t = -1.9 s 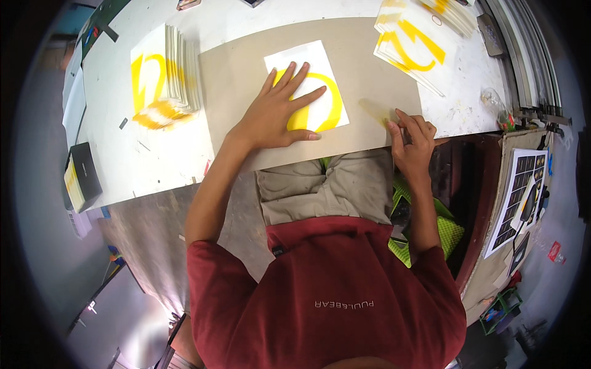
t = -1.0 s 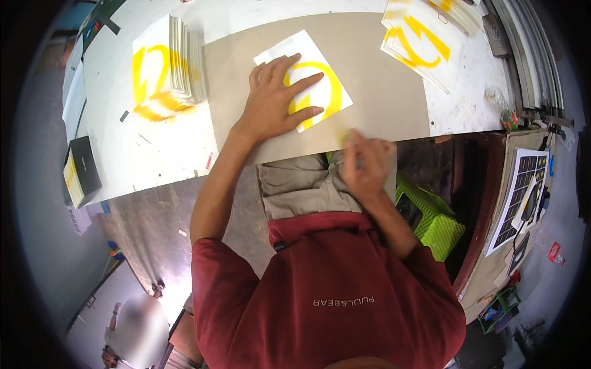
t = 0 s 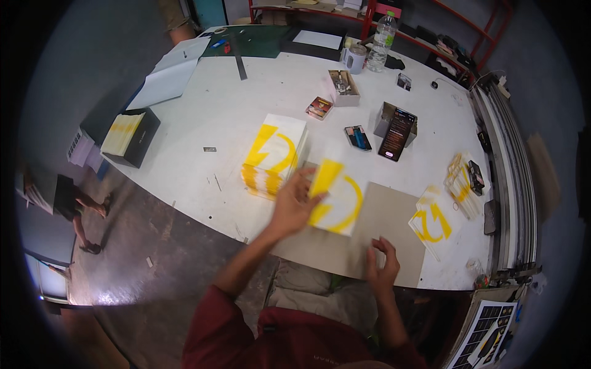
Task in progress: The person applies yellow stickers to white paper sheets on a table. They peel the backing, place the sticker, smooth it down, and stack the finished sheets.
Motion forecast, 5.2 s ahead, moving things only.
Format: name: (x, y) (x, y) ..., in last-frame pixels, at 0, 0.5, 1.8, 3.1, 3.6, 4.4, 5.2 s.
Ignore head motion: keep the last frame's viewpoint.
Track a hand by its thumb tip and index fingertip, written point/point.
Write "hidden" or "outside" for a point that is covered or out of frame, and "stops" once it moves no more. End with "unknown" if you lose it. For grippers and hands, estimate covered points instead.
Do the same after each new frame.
folded white paper bag with yellow logo: (337, 194) (276, 143) stops
white paper bag with yellow logo: (432, 224) (432, 224) (401, 234) (370, 240) (365, 233) (368, 229) (372, 204)
left hand: (324, 194)/(314, 168) (264, 142)/(260, 129) (362, 226)/(365, 228) (342, 222)/(343, 214) (337, 213)/(327, 201) (352, 206)/(355, 212) (356, 219)/(351, 186)
right hand: (368, 252)/(379, 241) (381, 278)/(393, 264) (391, 268)/(391, 260) (402, 247)/(391, 238) (395, 234)/(386, 233) (395, 227)/(383, 227) (384, 225)/(395, 212)

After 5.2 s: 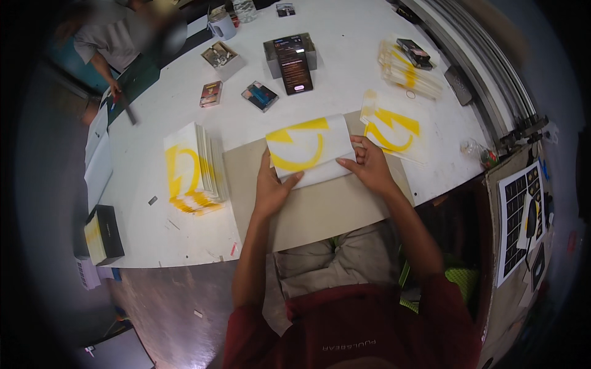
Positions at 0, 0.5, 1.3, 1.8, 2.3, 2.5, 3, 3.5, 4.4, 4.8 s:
white paper bag with yellow logo: (310, 150) (311, 148) (312, 152) (314, 153) (314, 152) (316, 154) (318, 171) (314, 175) (313, 169) (317, 169)
left hand: (304, 175)/(282, 144) (322, 188)/(320, 169) (326, 206)/(311, 177) (318, 207)/(299, 179) (337, 204)/(323, 176) (313, 208)/(296, 185) (332, 208)/(327, 192) (326, 203)/(326, 186) (308, 215)/(292, 152) unknown
right hand: (340, 162)/(345, 141) (343, 160)/(350, 141) (342, 194)/(344, 177) (354, 192)/(356, 175) (341, 196)/(341, 181) (355, 192)/(356, 179) (356, 165)/(363, 144) (343, 183)/(339, 170) (337, 197)/(325, 148) (337, 165)/(336, 132)

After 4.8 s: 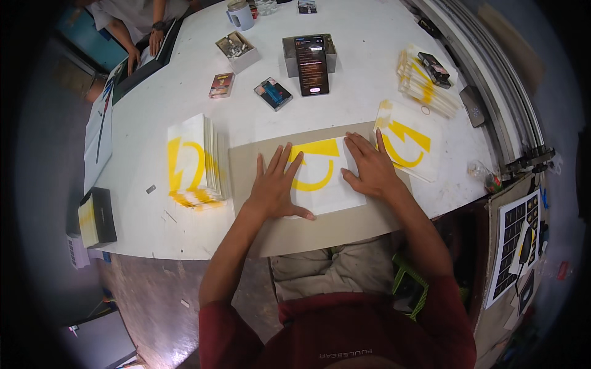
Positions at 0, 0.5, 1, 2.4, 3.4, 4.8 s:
right hand: (343, 174)/(346, 140) (341, 202)/(336, 186) (342, 208)/(338, 199) (347, 209)/(343, 200) (345, 209)/(343, 201) (326, 211)/(325, 193)

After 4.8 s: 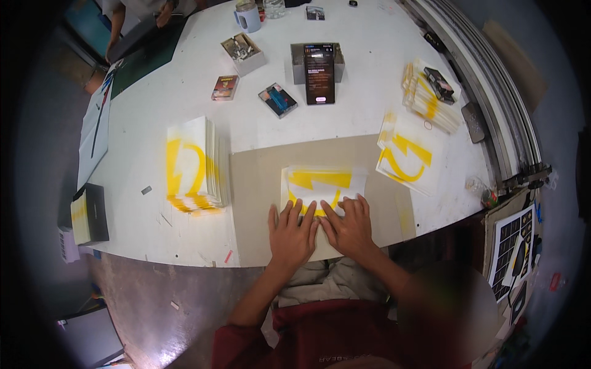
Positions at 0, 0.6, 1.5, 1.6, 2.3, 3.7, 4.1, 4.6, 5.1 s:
translucent yellowish plastic scraper: (405, 219) (405, 219) (405, 219) (405, 219) (405, 219) (405, 219) (385, 217) (360, 213) (349, 166)
left hand: (315, 223)/(312, 204) (319, 219)/(303, 201) (325, 222)/(333, 206) (324, 219)/(331, 203) (325, 221)/(329, 213) (324, 217)/(299, 173) (325, 213)/(297, 173) (327, 209)/(298, 175) (329, 211)/(304, 178)
right hand: (325, 220)/(326, 203) (357, 218)/(364, 205) (332, 191)/(330, 179) (329, 193)/(327, 180) (325, 199)/(316, 180) (328, 202)/(347, 170) (363, 205)/(383, 182) (361, 221)/(367, 213) (351, 175)/(354, 164)

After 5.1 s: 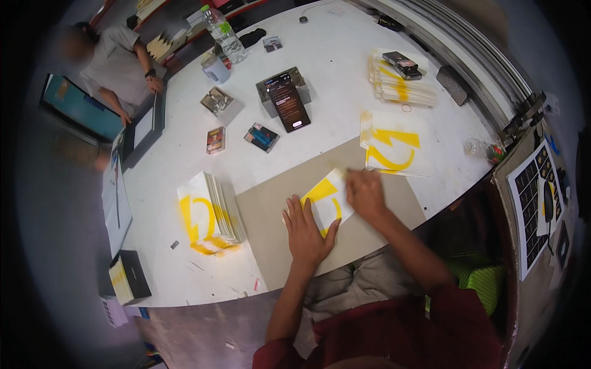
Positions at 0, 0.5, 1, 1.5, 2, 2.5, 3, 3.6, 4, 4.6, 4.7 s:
white paper bag with yellow logo: (323, 203) (329, 213) (334, 209) (320, 199) (318, 197) (310, 190) (308, 188) (342, 222) (291, 208) (203, 208) (199, 212)
translucent yellowish plastic scraper: (342, 176) (331, 190) (349, 233) (336, 230) (339, 214) (363, 207) (373, 196) (373, 201) (363, 203) (383, 201) (387, 201)
left hand: (337, 222)/(305, 200) (308, 180)/(317, 178) (331, 204)/(334, 188) (323, 213)/(321, 188) (336, 225)/(325, 189) (329, 209)/(314, 181) (331, 209)/(315, 182) (355, 257)/(354, 250) (280, 226)/(259, 206) (200, 227)/(191, 219) (222, 234)/(213, 228)
right hand: (348, 183)/(347, 172) (355, 195)/(348, 190) (368, 239)/(357, 234) (361, 224)/(350, 224) (359, 211)/(352, 202) (372, 208)/(372, 197) (381, 203)/(380, 192) (371, 218)/(368, 211) (368, 220)/(365, 210) (391, 208)/(392, 203) (379, 217)/(380, 204)

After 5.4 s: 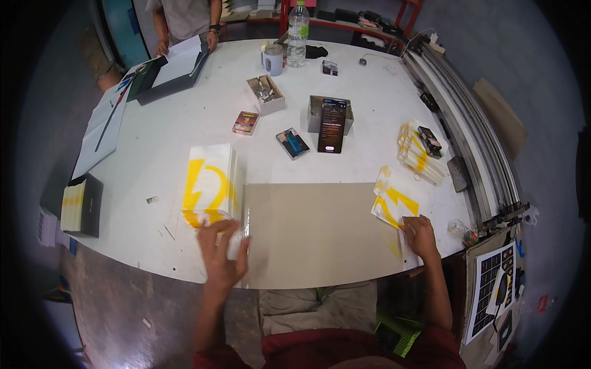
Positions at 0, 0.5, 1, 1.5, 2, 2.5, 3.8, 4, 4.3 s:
white paper bag with yellow logo: (397, 207) (397, 208) (393, 207) (398, 200) (449, 198) (337, 240) (338, 250) (332, 239) (331, 238)
left hand: (245, 240)/(238, 225) (342, 248)/(339, 236) (384, 255)/(384, 242) (410, 235)/(411, 224) (401, 229)/(398, 214) (307, 230)/(319, 229) (312, 247)/(312, 235) (293, 234)/(282, 216) (297, 234)/(295, 228)
right hand: (402, 228)/(404, 219) (397, 236)/(403, 225) (403, 223)/(405, 220) (409, 214)/(410, 223) (454, 214)/(451, 219) (361, 258)/(368, 241) (371, 249)/(371, 247) (358, 244)/(360, 244) (356, 244)/(358, 240)

